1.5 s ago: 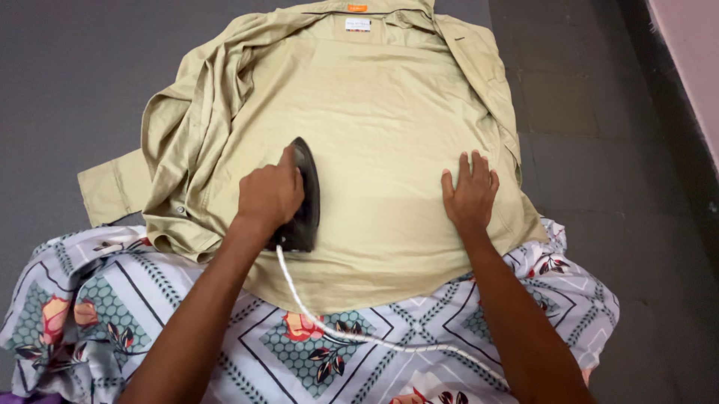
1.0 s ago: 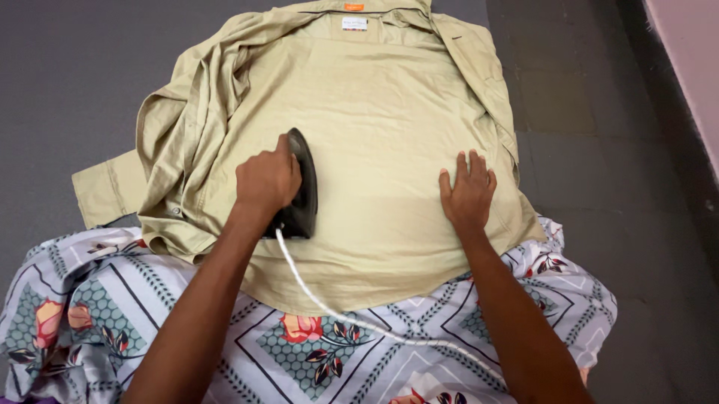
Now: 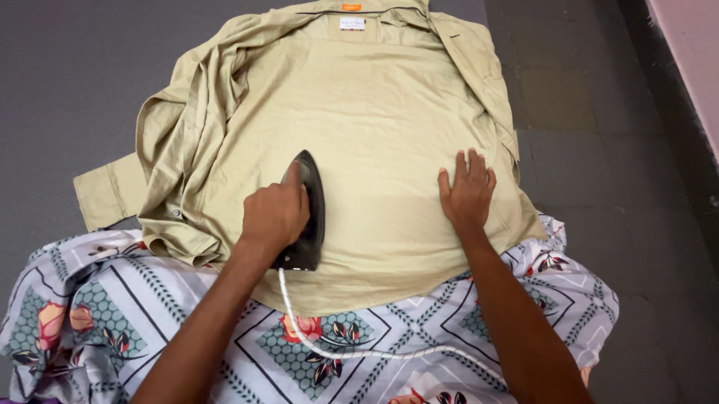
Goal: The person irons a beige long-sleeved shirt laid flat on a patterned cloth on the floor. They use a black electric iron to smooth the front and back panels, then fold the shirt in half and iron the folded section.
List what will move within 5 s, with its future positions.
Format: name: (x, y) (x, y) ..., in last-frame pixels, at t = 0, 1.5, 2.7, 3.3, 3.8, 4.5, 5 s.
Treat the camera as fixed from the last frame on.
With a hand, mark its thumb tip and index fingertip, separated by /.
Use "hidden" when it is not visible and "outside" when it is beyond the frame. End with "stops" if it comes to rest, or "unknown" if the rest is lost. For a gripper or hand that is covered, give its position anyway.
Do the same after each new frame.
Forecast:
black electric iron: (300, 213) (277, 194) (261, 188) (261, 157) (279, 205) (289, 175) (321, 208)
left hand: (303, 189)/(292, 167) (275, 164)/(262, 152) (259, 158)/(245, 148) (256, 126)/(242, 110) (276, 176)/(262, 159) (288, 143)/(274, 126) (326, 181)/(314, 161)

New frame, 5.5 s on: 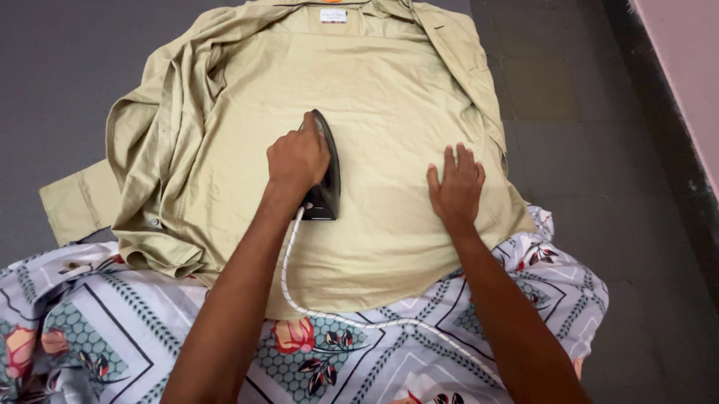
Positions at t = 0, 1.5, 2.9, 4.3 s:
black electric iron: (318, 168) (335, 214) (342, 179) (398, 194)
left hand: (319, 136)/(306, 118) (345, 185)/(333, 171) (285, 182)/(267, 155) (287, 184)/(269, 156)
right hand: (430, 164)/(449, 143) (430, 164)/(449, 142) (333, 172)/(347, 133) (403, 192)/(403, 153)

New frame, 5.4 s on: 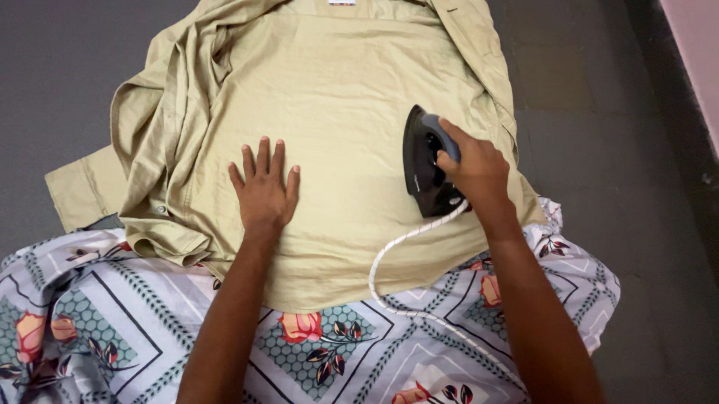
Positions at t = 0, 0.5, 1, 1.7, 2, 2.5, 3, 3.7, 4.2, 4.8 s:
black electric iron: (433, 163) (440, 184) (454, 161) (467, 178) (466, 149) (457, 187) (446, 155) (424, 196) (420, 156) (406, 188)
right hand: (439, 157)/(444, 119) (449, 180)/(454, 142) (460, 152)/(468, 116) (477, 168)/(486, 136) (474, 137)/(485, 105) (463, 180)/(472, 147) (451, 141)/(459, 110) (429, 191)/(435, 155) (424, 146)/(430, 112) (409, 182)/(415, 147)

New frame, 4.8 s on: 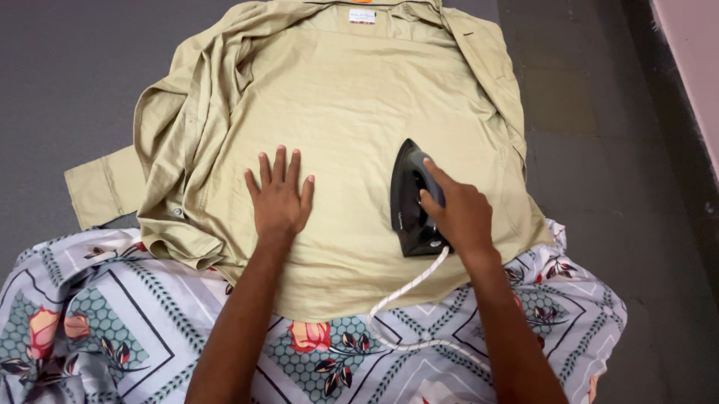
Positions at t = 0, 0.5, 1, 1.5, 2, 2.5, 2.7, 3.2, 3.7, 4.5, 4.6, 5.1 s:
black electric iron: (418, 200) (408, 165) (394, 188) (381, 170) (367, 179) (354, 194) (352, 173) (361, 195) (383, 172) (415, 206) (418, 198) (439, 166)
right hand: (421, 194)/(428, 160) (410, 153)/(415, 120) (395, 181)/(400, 146) (380, 159)/(385, 125) (365, 169)/(369, 135) (353, 187)/(356, 152) (350, 162)/(352, 127) (362, 190)/(363, 154) (386, 164)/(389, 129) (420, 200)/(427, 165) (423, 191)/(431, 156) (446, 156)/(455, 125)

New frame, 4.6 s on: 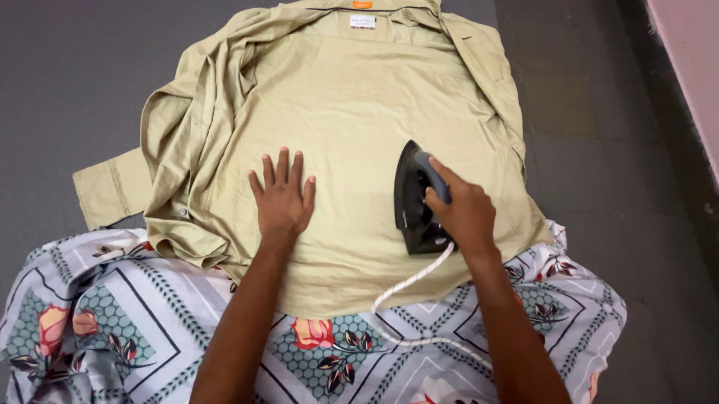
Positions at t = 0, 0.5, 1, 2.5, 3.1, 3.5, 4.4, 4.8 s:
black electric iron: (421, 200) (443, 168) (451, 196) (469, 167) (440, 215) (431, 180) (420, 212) (411, 166)
right hand: (427, 192)/(435, 158) (449, 158)/(458, 127) (460, 186)/(467, 155) (474, 151)/(484, 122) (445, 207)/(454, 174) (435, 166)/(443, 137) (422, 203)/(430, 171) (413, 152)/(420, 123)

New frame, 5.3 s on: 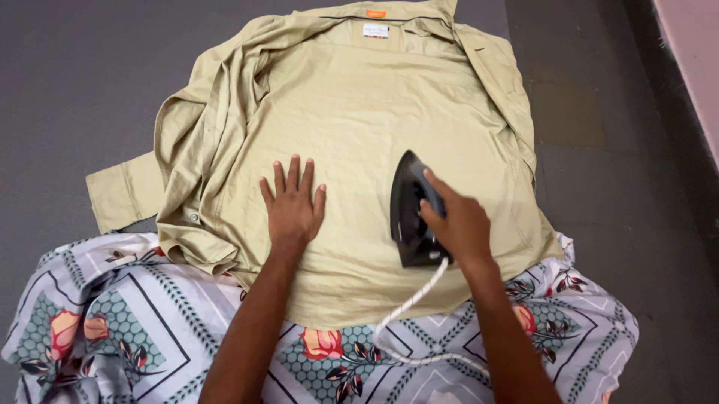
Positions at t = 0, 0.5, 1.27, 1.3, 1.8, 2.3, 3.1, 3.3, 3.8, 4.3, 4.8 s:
black electric iron: (418, 211) (415, 197) (409, 211) (410, 211) (398, 174) (372, 202) (368, 186) (360, 187) (351, 199) (344, 171) (317, 195)
left hand: (322, 188)/(308, 160) (322, 187)/(307, 160) (322, 186)/(308, 159) (322, 186)/(308, 159) (320, 185)/(306, 159) (332, 165)/(322, 156) (375, 170)/(368, 136) (368, 172)/(360, 142) (358, 181)/(349, 152) (348, 150)/(338, 127) (315, 177)/(305, 145)
right hand: (421, 205)/(427, 171) (418, 187)/(423, 155) (412, 203)/(418, 171) (412, 204)/(418, 171) (399, 161)/(405, 130) (370, 189)/(380, 162) (453, 175)/(468, 152) stops

